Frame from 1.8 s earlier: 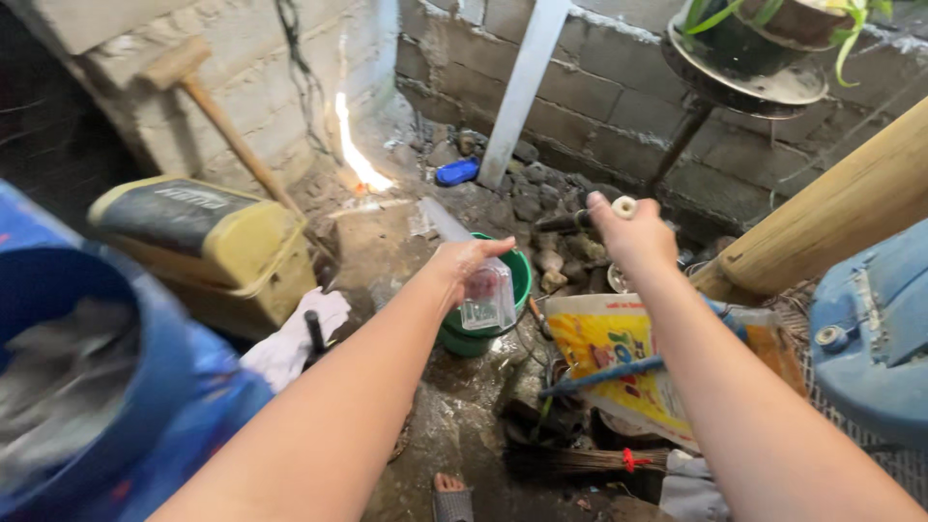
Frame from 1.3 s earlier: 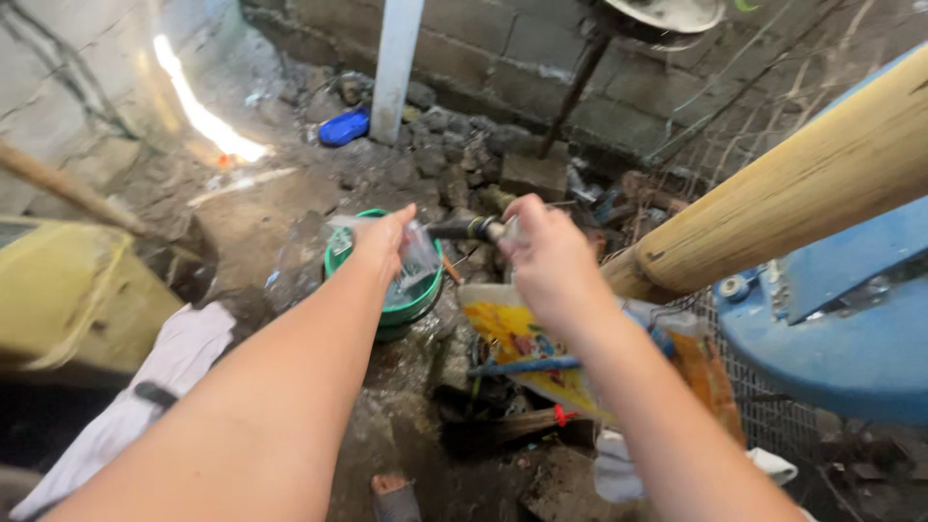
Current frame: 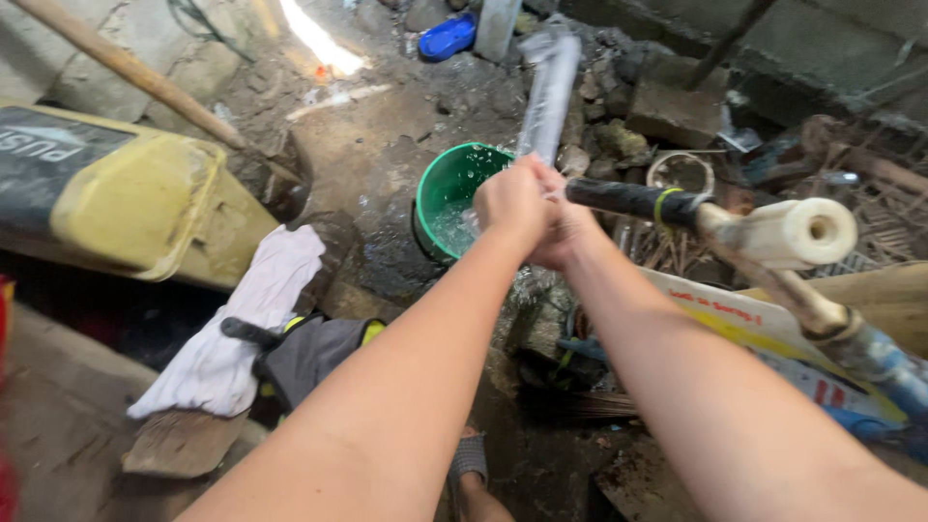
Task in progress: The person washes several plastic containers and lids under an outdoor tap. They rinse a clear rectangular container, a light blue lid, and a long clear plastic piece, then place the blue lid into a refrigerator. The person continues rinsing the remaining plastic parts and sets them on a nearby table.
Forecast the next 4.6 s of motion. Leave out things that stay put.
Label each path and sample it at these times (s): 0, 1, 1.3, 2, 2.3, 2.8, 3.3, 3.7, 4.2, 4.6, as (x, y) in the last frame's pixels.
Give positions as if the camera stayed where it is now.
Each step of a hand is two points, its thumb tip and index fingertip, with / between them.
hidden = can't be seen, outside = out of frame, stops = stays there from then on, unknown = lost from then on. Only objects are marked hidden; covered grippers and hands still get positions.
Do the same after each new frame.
long clear plastic fridge shelf: (542, 133) (517, 157) (493, 199) (485, 202) (502, 189) (466, 194) (474, 147) (472, 96) (451, 103) (518, 205)
left hand: (550, 206)/(535, 189) (532, 204)/(529, 150) (516, 233)/(510, 224) (476, 165)/(470, 166) (500, 184)/(489, 167) (552, 192)/(549, 204) (567, 228)/(552, 231) (576, 210)/(570, 203) (542, 219)/(542, 210) (516, 238)/(513, 228)
right hand: (540, 160)/(514, 180) (538, 205)/(517, 215) (520, 227)/(502, 234) (531, 205)/(517, 188) (524, 203)/(521, 185) (580, 178)/(528, 197) (590, 210)/(547, 199) (575, 188)/(533, 175) (566, 178)/(524, 162) (521, 179)/(495, 194)

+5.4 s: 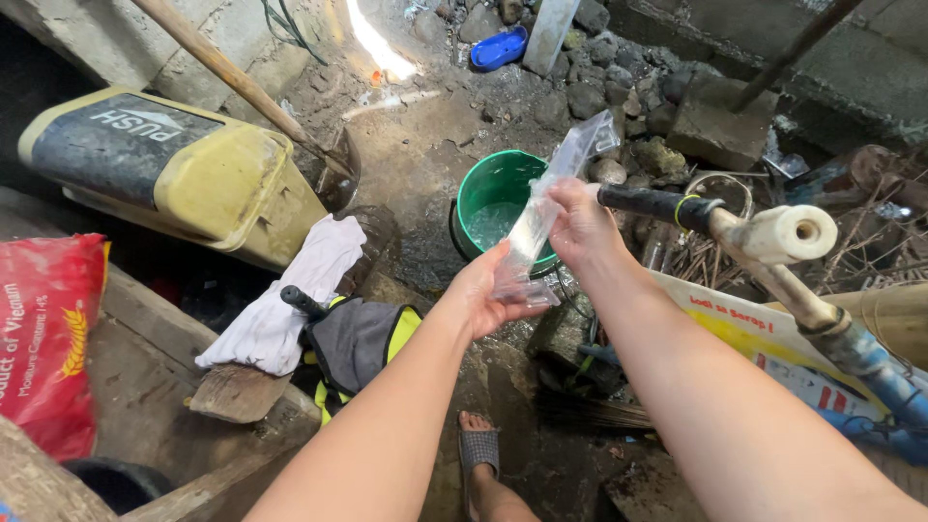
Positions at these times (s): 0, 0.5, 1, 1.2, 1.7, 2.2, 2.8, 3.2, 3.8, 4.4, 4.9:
long clear plastic fridge shelf: (544, 210) (528, 250) (520, 278) (519, 288) (486, 336) (476, 331) (456, 272) (420, 317) hidden hidden hidden
white plastic tap handle: (792, 235) (792, 235) (792, 235) (792, 235) (791, 243) (799, 258) (807, 295) (814, 325) hidden hidden hidden
left hand: (502, 239)/(524, 261) (506, 268)/(524, 265) (484, 280)/(512, 283) (496, 288)/(487, 294) (426, 392)/(419, 362) (387, 386)/(395, 365) (436, 403)/(393, 378) outside/(335, 490) outside unknown
right hand: (552, 183)/(553, 167) (574, 217)/(580, 203) (741, 251)/(730, 240) (820, 264)/(814, 252) (771, 255)/(808, 193) (761, 257)/(794, 216) (636, 302)/(738, 211) (516, 273)/(452, 270) outside unknown

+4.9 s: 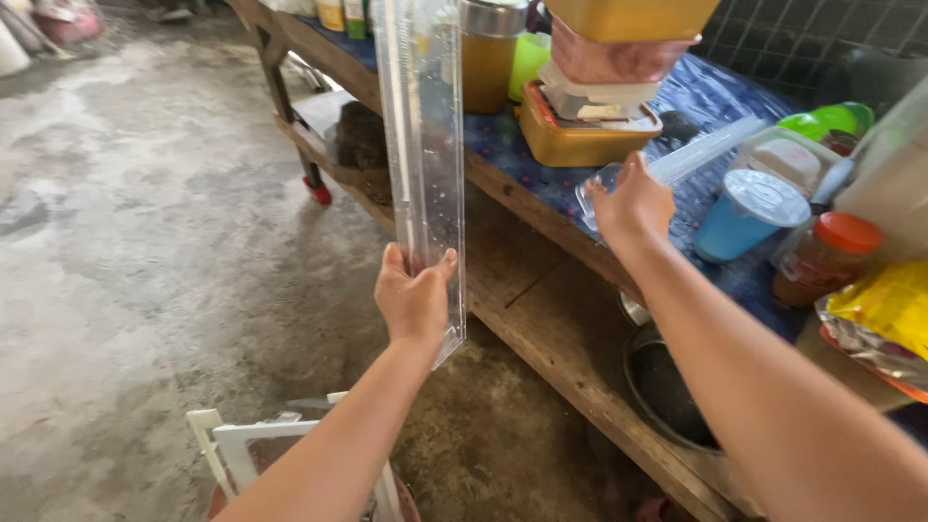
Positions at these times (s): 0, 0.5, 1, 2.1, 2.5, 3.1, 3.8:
long clear plastic fridge shelf: (426, 160) (401, 212) (364, 270) (119, 306) (44, 344) outside outside
long clear plastic fridge shelf: (682, 167) (643, 269) (480, 257) (251, 252) (121, 263) outside outside
left hand: (452, 255)/(430, 267) (436, 273)/(374, 242) (367, 345)/(354, 285) (145, 339)/(161, 312) (71, 339)/(78, 339) outside outside
right hand: (588, 187)/(625, 174) (567, 336)/(595, 344) (462, 418)/(479, 404) (283, 179)/(286, 216) (161, 200)/(176, 232) outside outside

